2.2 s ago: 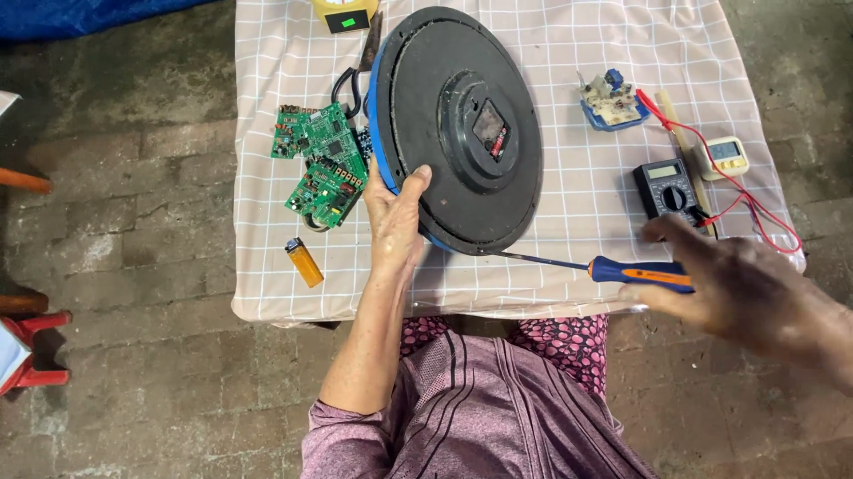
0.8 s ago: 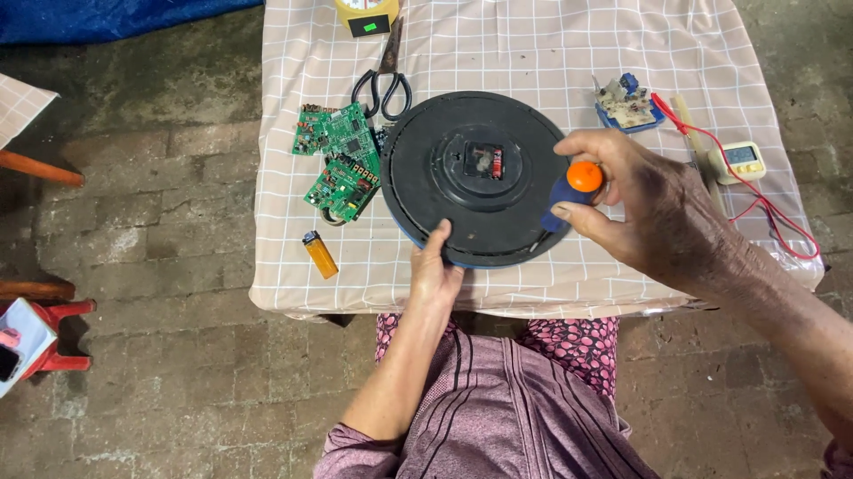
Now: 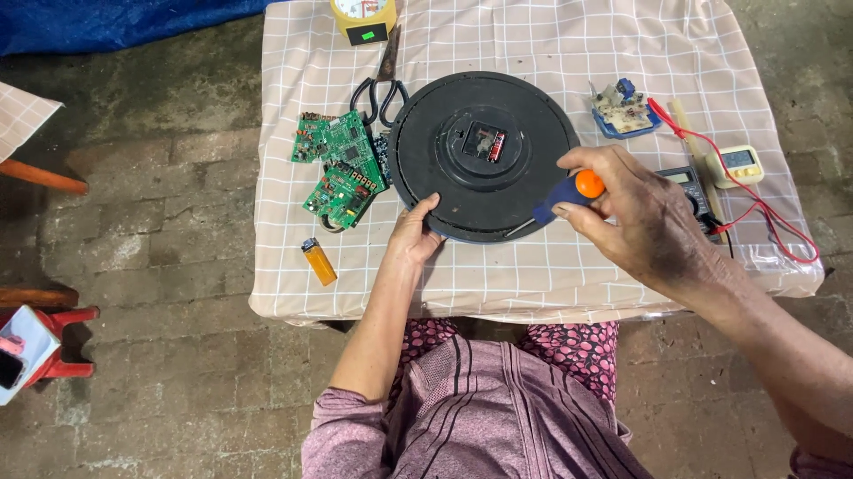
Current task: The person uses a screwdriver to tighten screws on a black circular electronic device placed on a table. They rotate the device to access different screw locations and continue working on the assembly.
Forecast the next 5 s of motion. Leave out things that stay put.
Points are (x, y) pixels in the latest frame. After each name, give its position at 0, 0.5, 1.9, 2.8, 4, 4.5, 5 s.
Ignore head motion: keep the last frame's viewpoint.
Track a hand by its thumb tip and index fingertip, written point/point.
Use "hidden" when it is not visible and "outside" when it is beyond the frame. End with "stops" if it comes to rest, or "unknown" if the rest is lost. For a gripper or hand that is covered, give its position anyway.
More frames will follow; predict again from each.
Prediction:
blue and orange screwdriver: (560, 202) (545, 194) (536, 189) (520, 201) stops
left hand: (434, 201)/(436, 193) (419, 214)/(415, 216) (413, 194)/(391, 186) (534, 212)/(527, 213) (527, 209)/(524, 200) stops
right hand: (565, 209)/(571, 161) (552, 204)/(546, 161) (536, 186)/(533, 150) (518, 191)/(532, 181) (522, 183)/(522, 172) (520, 186)/(526, 177) (521, 188)/(532, 177)

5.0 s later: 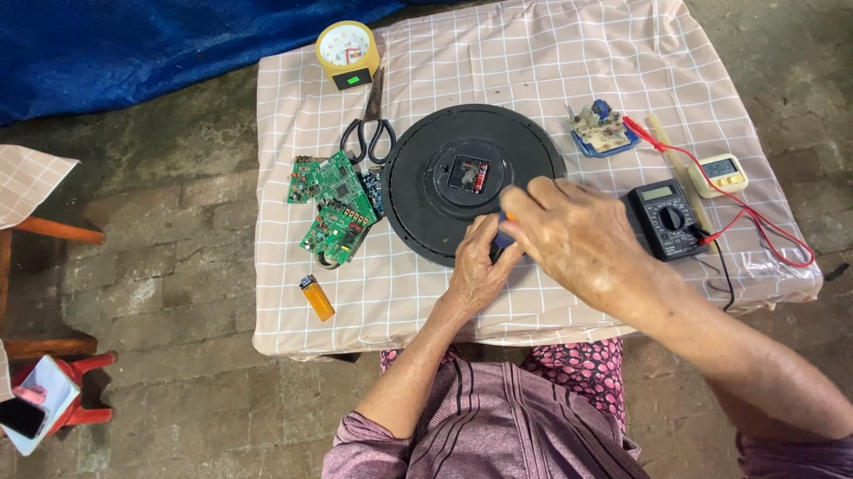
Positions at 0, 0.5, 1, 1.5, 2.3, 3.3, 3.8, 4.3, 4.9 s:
right hand: (509, 219)/(518, 208) (501, 232)/(503, 222) (509, 230)/(512, 221) (510, 234)/(508, 223) (508, 238)/(529, 224) (511, 248)/(521, 228) (508, 238)/(530, 224) (507, 231)/(536, 217) (505, 232)/(535, 218)

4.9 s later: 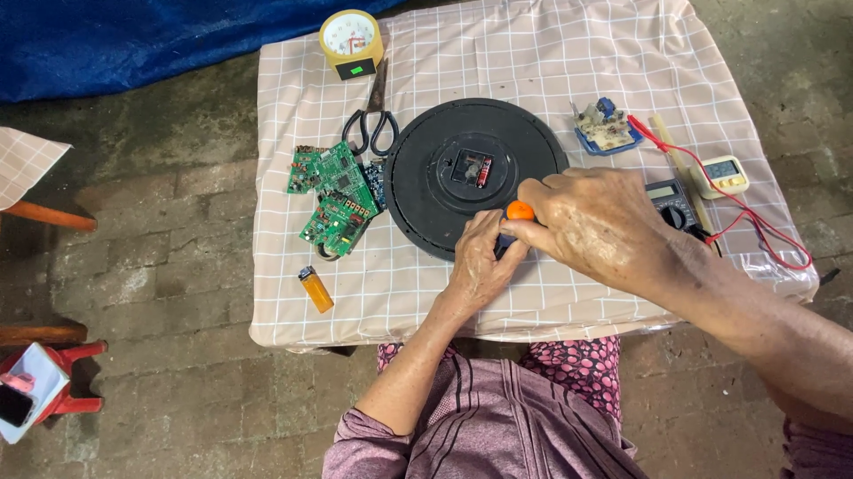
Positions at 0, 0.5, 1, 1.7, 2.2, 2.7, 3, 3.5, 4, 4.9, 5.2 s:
blue and orange screwdriver: (510, 228) (511, 224) (513, 226) (508, 223) (502, 223) (501, 223) (499, 228) (497, 219) (508, 217) (527, 222) (525, 220)
left hand: (529, 235)/(523, 229) (528, 232)/(523, 226) (528, 235)/(526, 233) (523, 234)/(520, 227) (519, 231)/(517, 229) (522, 231)/(514, 228) (523, 236)/(520, 234) (516, 231)/(517, 226) (523, 235)/(521, 222) (541, 215)/(519, 214) (531, 218)/(512, 212)
right hand: (514, 226)/(545, 214) (516, 217)/(546, 207) (511, 220)/(541, 206) (512, 215)/(531, 207) (512, 218)/(519, 200) (519, 228)/(503, 210) (502, 218)/(513, 202) (505, 227)/(486, 184) (502, 251)/(507, 194) (508, 248)/(511, 253) (505, 250)/(504, 253)

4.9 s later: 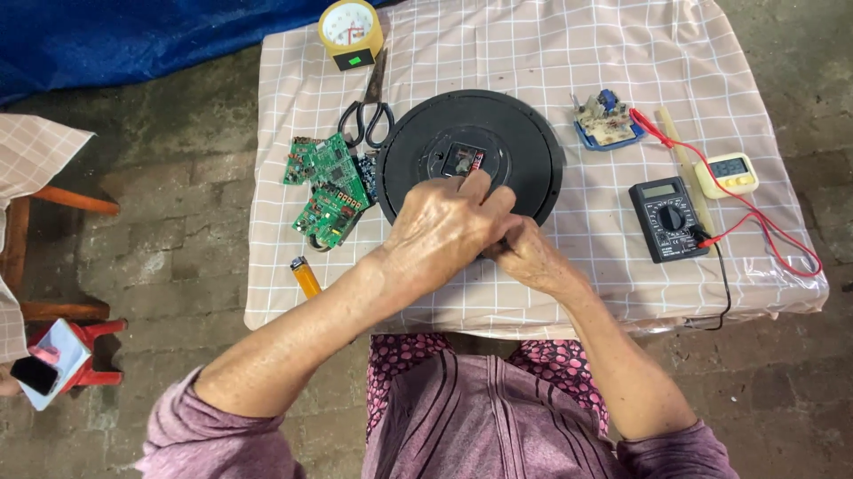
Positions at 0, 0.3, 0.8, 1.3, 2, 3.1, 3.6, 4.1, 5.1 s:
left hand: (507, 218)/(485, 216) (499, 220)/(481, 214) (499, 217)/(477, 205) (492, 226)/(479, 212) (490, 217)/(467, 203) (478, 238)/(487, 193) (487, 235)/(487, 215) (490, 238)/(492, 218) (492, 238)/(502, 197)
right hand: (488, 248)/(492, 253) (485, 250)/(484, 253) (482, 242)/(493, 248) (472, 245)/(498, 253) (474, 242)/(494, 249) (467, 247)/(478, 238) (478, 244)/(490, 238) (476, 243)/(489, 246) (487, 245)/(489, 242)

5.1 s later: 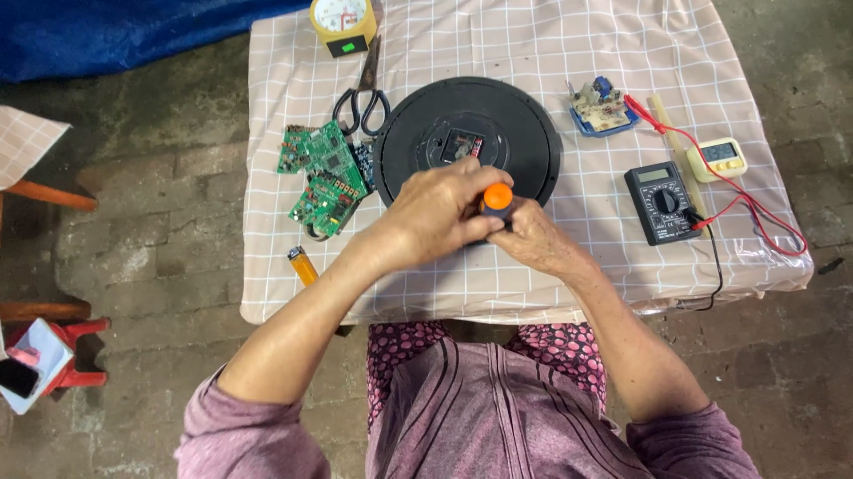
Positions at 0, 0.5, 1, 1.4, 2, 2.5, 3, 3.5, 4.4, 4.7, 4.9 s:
left hand: (494, 226)/(504, 185) (524, 229)/(514, 199) (517, 212)/(495, 201) (520, 224)/(504, 203) (511, 230)/(508, 222) (509, 227)/(513, 214) (508, 226)/(501, 207) (508, 225)/(504, 209) (509, 219)/(509, 212) stops
right hand: (487, 234)/(489, 231) (494, 197)/(537, 186) (484, 201)/(499, 195) (487, 199)/(518, 195) (489, 218)/(504, 193) (495, 207)/(519, 188) (488, 213)/(497, 192) (496, 213)/(493, 196) (496, 195)/(501, 180) (491, 194)/(515, 182) (498, 205)/(490, 185)

